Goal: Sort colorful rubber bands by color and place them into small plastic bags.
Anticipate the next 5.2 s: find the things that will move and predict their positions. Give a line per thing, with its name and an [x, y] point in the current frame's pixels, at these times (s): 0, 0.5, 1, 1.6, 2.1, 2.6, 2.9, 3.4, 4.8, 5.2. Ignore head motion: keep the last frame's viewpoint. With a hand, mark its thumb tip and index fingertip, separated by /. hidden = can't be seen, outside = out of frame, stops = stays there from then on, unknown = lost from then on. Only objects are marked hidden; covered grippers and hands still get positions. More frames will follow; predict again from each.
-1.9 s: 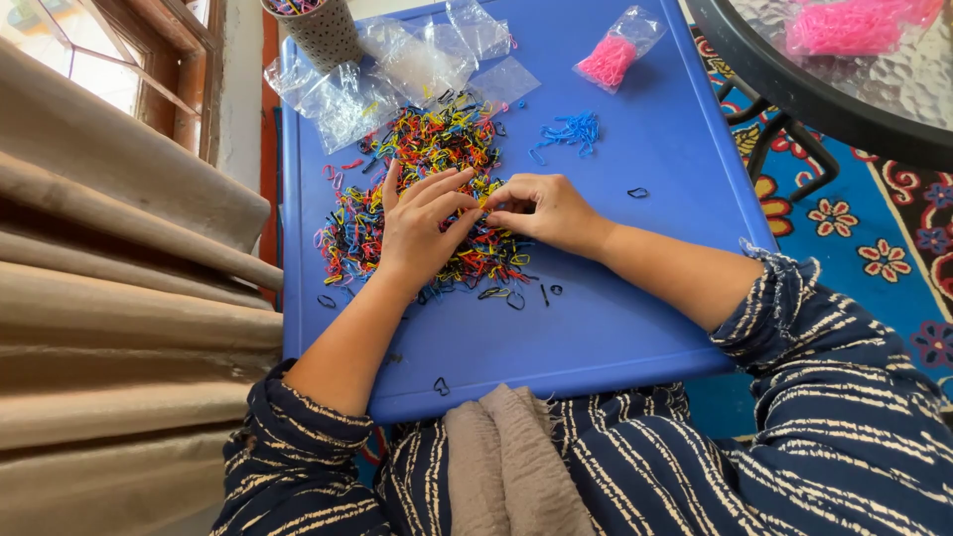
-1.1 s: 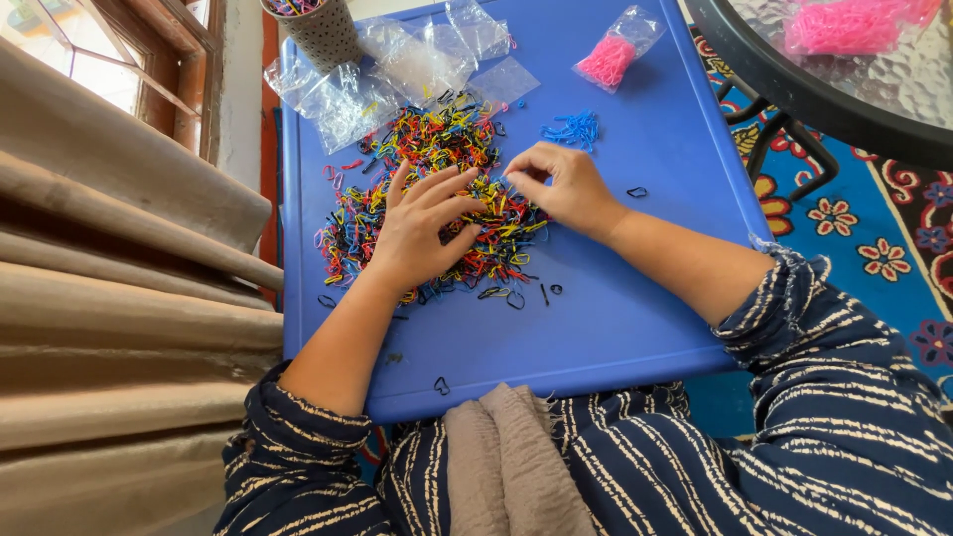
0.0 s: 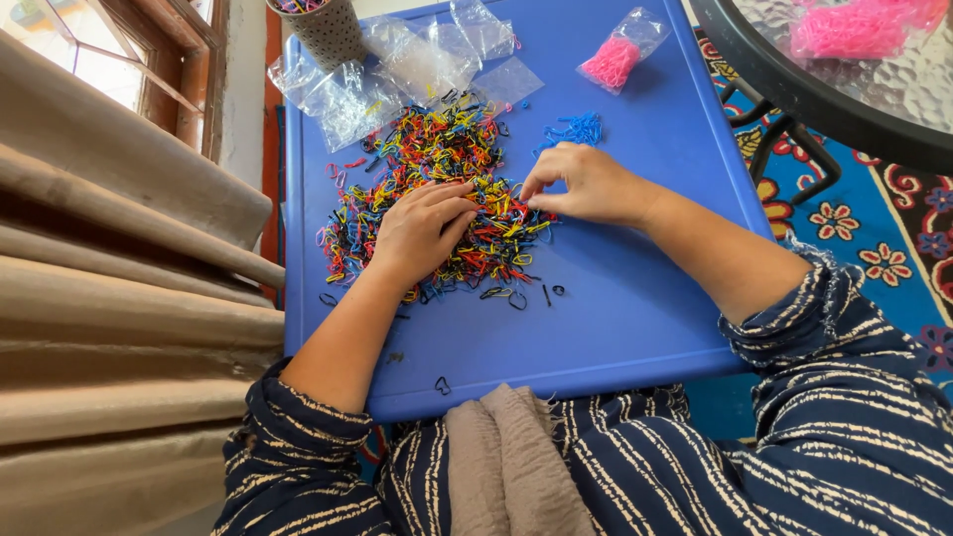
blue rubber band: hidden hidden hidden hidden [490, 218] [545, 151] hidden hidden hidden hidden
right hand: [530, 204]/[527, 199] [513, 214]/[514, 209] [510, 201]/[507, 196] [507, 207]/[508, 201] [496, 218]/[491, 213] [557, 145]/[550, 139] [578, 122]/[568, 121] [538, 168]/[533, 161] [493, 223]/[506, 215] [491, 224]/[504, 216]

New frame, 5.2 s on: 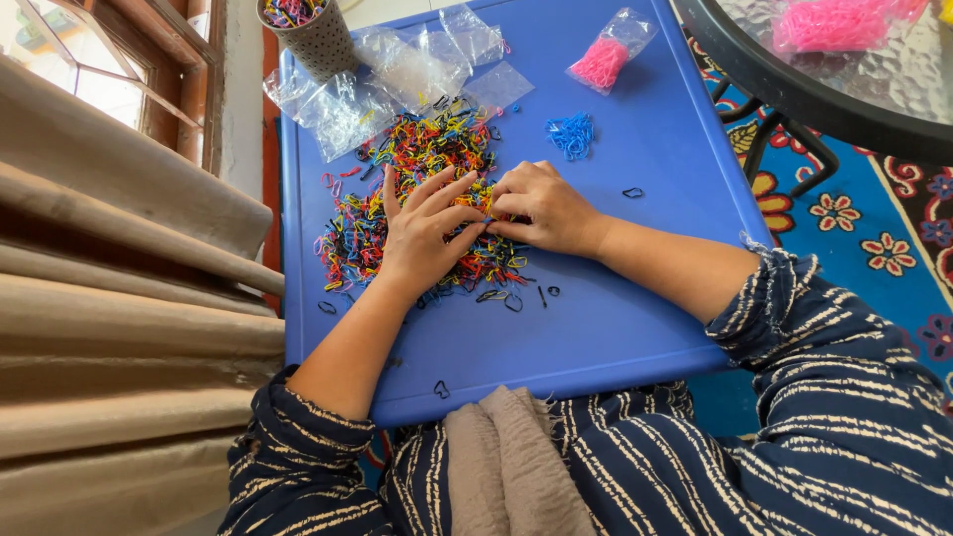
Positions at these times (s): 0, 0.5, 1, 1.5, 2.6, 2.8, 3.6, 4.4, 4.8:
left hand: [481, 220]/[480, 218] [470, 212]/[470, 212] [471, 213]/[471, 214] [466, 208]/[466, 210] [476, 225]/[478, 216] [473, 222]/[478, 215] [471, 218]/[475, 211] [483, 232]/[486, 225] [471, 211]/[481, 198]
right hand: [485, 226]/[498, 218] [487, 219]/[489, 205] [481, 231]/[489, 218] [486, 216]/[499, 212] [549, 138]/[562, 145] [555, 132]/[571, 140] [529, 198]/[532, 191] [503, 217]/[497, 210] [500, 208]/[493, 197]

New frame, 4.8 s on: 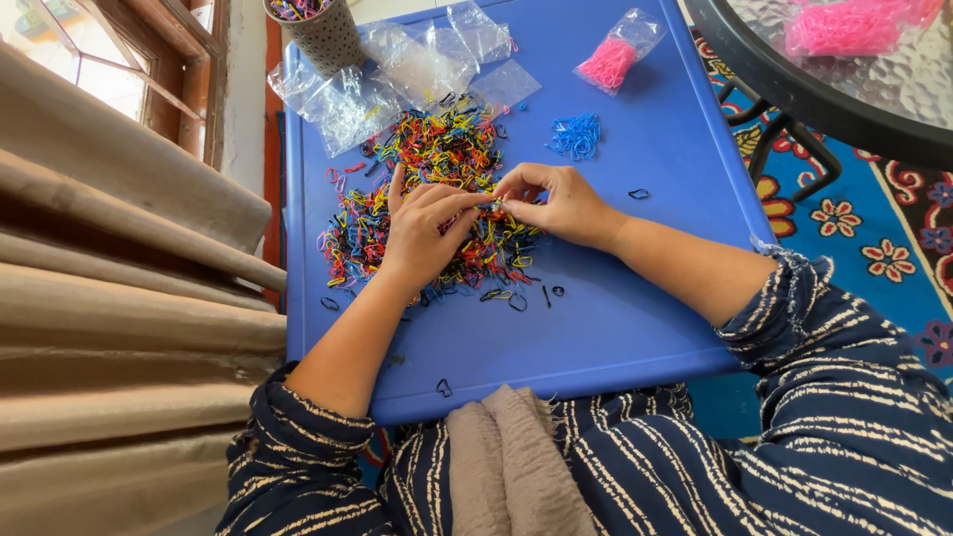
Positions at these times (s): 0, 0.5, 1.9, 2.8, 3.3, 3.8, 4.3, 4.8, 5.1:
left hand: [475, 209]/[486, 197] [477, 209]/[483, 204] [483, 212]/[481, 205] [478, 210]/[473, 209] [467, 208]/[474, 205] [466, 217]/[473, 211] [475, 231]/[476, 219] [474, 219]/[482, 206] [487, 228]/[495, 214]
right hand: [504, 207]/[497, 195] [500, 208]/[496, 201] [491, 225]/[490, 215] [535, 157]/[533, 156] [557, 141]/[544, 136] [523, 172]/[523, 171] [527, 195]/[523, 183] [512, 195]/[517, 192] [514, 202]/[515, 195]

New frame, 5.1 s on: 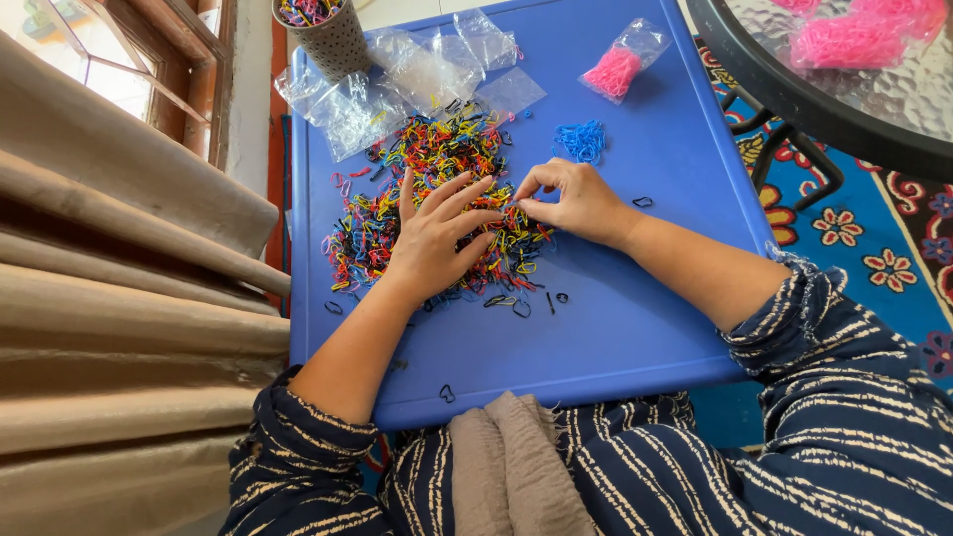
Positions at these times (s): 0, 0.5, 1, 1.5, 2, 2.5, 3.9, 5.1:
left hand: [492, 233]/[500, 218] [488, 228]/[490, 216] [491, 228]/[494, 208] [491, 226]/[487, 225] [477, 218]/[472, 221] [464, 213]/[470, 204] [484, 234]/[496, 219] [484, 221]/[485, 223]
right hand: [519, 207]/[520, 200] [517, 213]/[521, 208] [513, 221]/[513, 215] [504, 228]/[504, 224] [578, 140]/[570, 136] [516, 218]/[516, 214] [504, 208]/[507, 207] [495, 228]/[499, 227]

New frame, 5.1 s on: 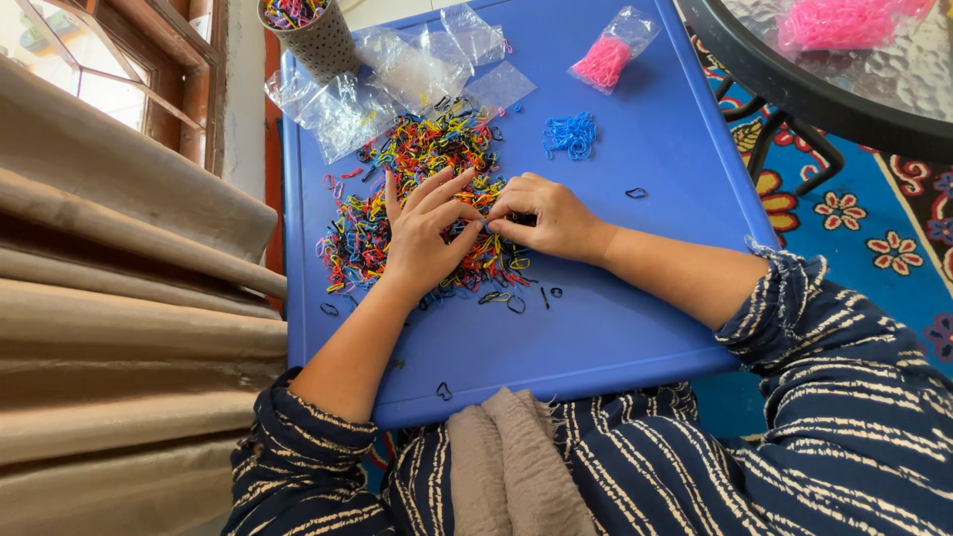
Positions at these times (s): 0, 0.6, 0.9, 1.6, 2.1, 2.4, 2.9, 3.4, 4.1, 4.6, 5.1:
blue rubber band: hidden hidden hidden hidden hidden hidden hidden hidden hidden [492, 208] [483, 226]
left hand: [476, 218]/[478, 220] [482, 225]/[486, 206] [484, 235]/[491, 215] [480, 225]/[480, 221] [483, 226]/[482, 223] [483, 227]/[482, 224] [451, 225]/[449, 219] [462, 227]/[455, 226] [469, 217]/[479, 208] [473, 233]/[473, 229] [477, 224]/[473, 223]
right hand: [488, 224]/[492, 223] [488, 225]/[495, 224] [498, 206]/[502, 200] [490, 222]/[493, 218] [500, 215]/[501, 211] [492, 229]/[491, 230] [548, 140]/[548, 135] [520, 170]/[513, 166] [488, 214]/[489, 214] [496, 212]/[497, 203] [487, 227]/[489, 222]

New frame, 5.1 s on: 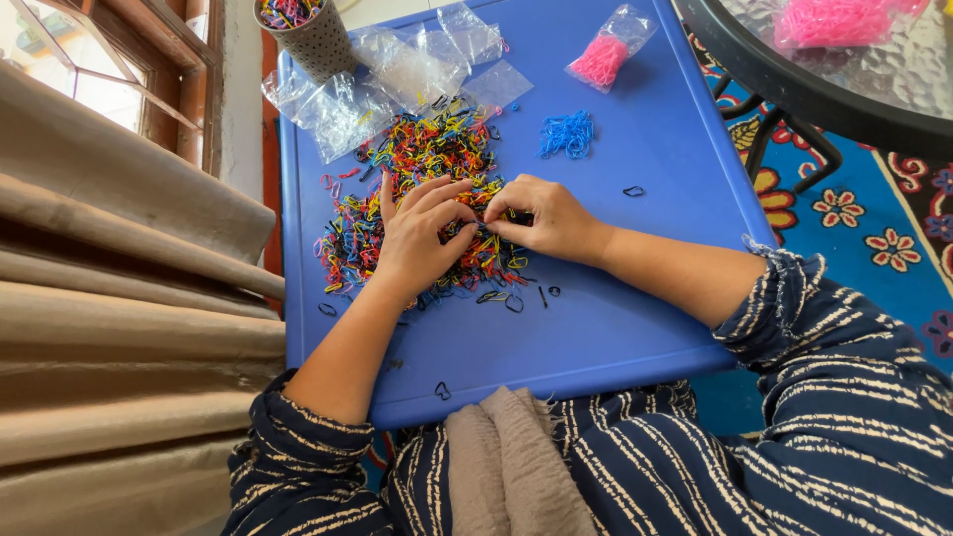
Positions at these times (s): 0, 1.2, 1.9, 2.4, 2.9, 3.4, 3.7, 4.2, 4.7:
left hand: [474, 223]/[470, 222] [476, 234]/[479, 194] [474, 231]/[478, 196] [465, 227]/[478, 196] [469, 227]/[483, 204] [470, 226]/[470, 211] [454, 217]/[457, 203] [478, 225]/[479, 212] [473, 214]/[467, 215]
right hand: [485, 226]/[487, 220] [569, 127]/[561, 130] [539, 162]/[540, 158] [527, 257]/[526, 241] [507, 202]/[508, 196] [524, 206]/[517, 201] [506, 220]/[500, 213] [495, 218]/[495, 218] [499, 211]/[491, 202]

